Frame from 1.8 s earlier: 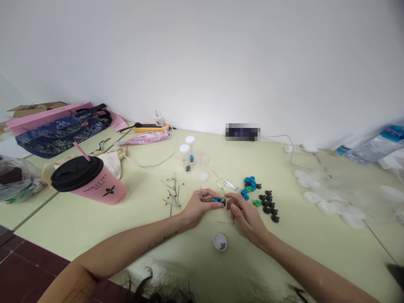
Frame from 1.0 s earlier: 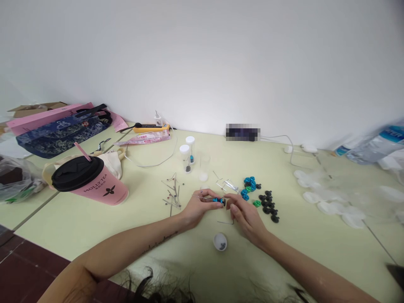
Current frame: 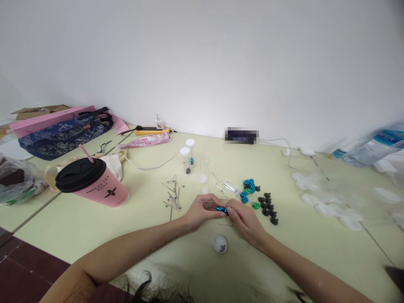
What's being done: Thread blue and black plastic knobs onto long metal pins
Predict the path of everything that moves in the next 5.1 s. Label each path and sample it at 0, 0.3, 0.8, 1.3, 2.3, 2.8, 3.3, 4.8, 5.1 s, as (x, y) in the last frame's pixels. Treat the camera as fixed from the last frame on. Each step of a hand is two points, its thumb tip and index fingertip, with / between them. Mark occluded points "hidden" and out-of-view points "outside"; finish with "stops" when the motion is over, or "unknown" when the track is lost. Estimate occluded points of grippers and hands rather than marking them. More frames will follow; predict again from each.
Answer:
right hand: (229, 208)/(228, 216) (229, 207)/(226, 208) (227, 208)/(226, 209) (230, 208)/(229, 221) (226, 212)/(228, 221) (227, 216)/(228, 220) (231, 222)/(232, 220) (237, 203)/(226, 208) (241, 202)/(228, 206)

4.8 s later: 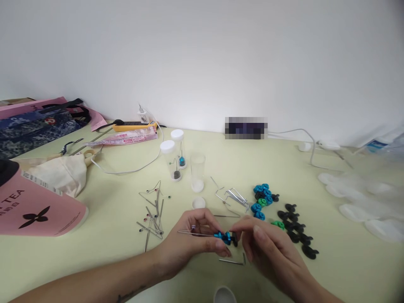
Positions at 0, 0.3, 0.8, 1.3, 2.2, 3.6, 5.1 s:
left hand: (227, 249)/(220, 234) (227, 248)/(219, 234) (227, 249)/(220, 234) (227, 249)/(220, 233) (226, 245)/(223, 230) (223, 239)/(219, 226) (223, 239)/(219, 227)
right hand: (252, 228)/(233, 234) (257, 227)/(235, 233) (256, 227)/(234, 234) (256, 223)/(232, 229) (257, 226)/(233, 226) stops

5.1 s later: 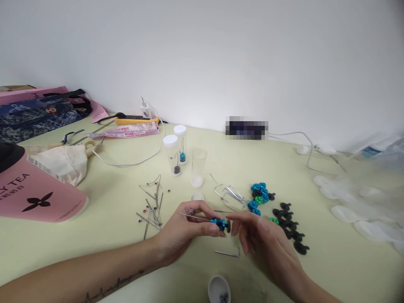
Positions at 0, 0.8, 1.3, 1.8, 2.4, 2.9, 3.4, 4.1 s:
right hand: (255, 219)/(229, 219) (265, 219)/(230, 219) (264, 219)/(228, 219) (262, 221)/(228, 220) (261, 220)/(228, 217) (259, 219)/(226, 217) (259, 222)/(227, 219) (253, 222)/(229, 231)

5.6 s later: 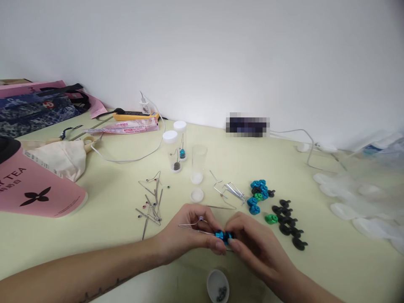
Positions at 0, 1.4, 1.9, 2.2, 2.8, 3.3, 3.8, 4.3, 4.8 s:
metal pin with blue and black knobs: (220, 235) (220, 229) (222, 237) (222, 238) (220, 231) (219, 229) (218, 225) (218, 224) (221, 234)
left hand: (225, 246)/(220, 231) (224, 240)/(216, 227) (225, 247)/(220, 232) (226, 251)/(222, 235) (223, 241)/(218, 227) (223, 239)/(216, 224) (222, 237)/(215, 223) (222, 236)/(215, 222) (224, 247)/(221, 230)
right hand: (232, 239)/(229, 243) (242, 229)/(233, 233) (235, 241)/(228, 247) (234, 240)/(233, 249) (238, 240)/(226, 230) (243, 243)/(228, 228) (250, 244)/(229, 222) (251, 244)/(230, 221) (232, 244)/(228, 234)

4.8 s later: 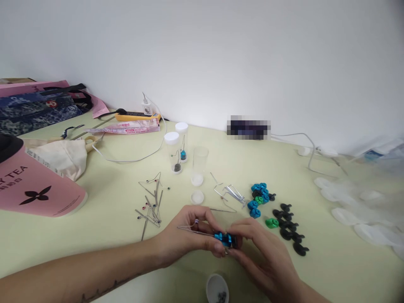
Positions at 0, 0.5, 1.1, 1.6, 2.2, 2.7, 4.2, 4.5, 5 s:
left hand: (225, 251)/(221, 234) (225, 259)/(222, 240) (225, 259)/(222, 240) (226, 251)/(219, 236) (226, 248)/(221, 233) (227, 262)/(225, 242) (225, 244)/(219, 232) stops
right hand: (232, 248)/(229, 238) (238, 254)/(228, 248) (232, 251)/(229, 252) (235, 246)/(228, 244) (231, 239)/(228, 236) (232, 243)/(228, 252) (235, 241)/(226, 231) (235, 241)/(226, 232) (234, 240)/(228, 235)

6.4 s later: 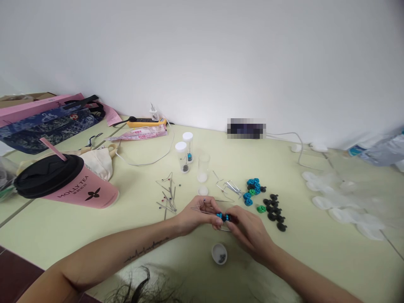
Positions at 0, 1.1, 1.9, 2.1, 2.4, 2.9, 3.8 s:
metal pin with blue and black knobs: (222, 216) (222, 217) (220, 214) (221, 214) (223, 220) (225, 229) (220, 209)
left hand: (222, 223)/(220, 214) (223, 224)/(220, 216) (223, 220)/(219, 211) (223, 221)/(219, 213) (224, 229)/(222, 220) (225, 239)/(227, 231) (216, 193)/(226, 198)
right hand: (228, 222)/(225, 220) (231, 222)/(227, 220) (236, 220)/(224, 213) (236, 221)/(224, 214) (230, 224)/(228, 230) (232, 236)/(230, 242) (247, 187)/(235, 194)

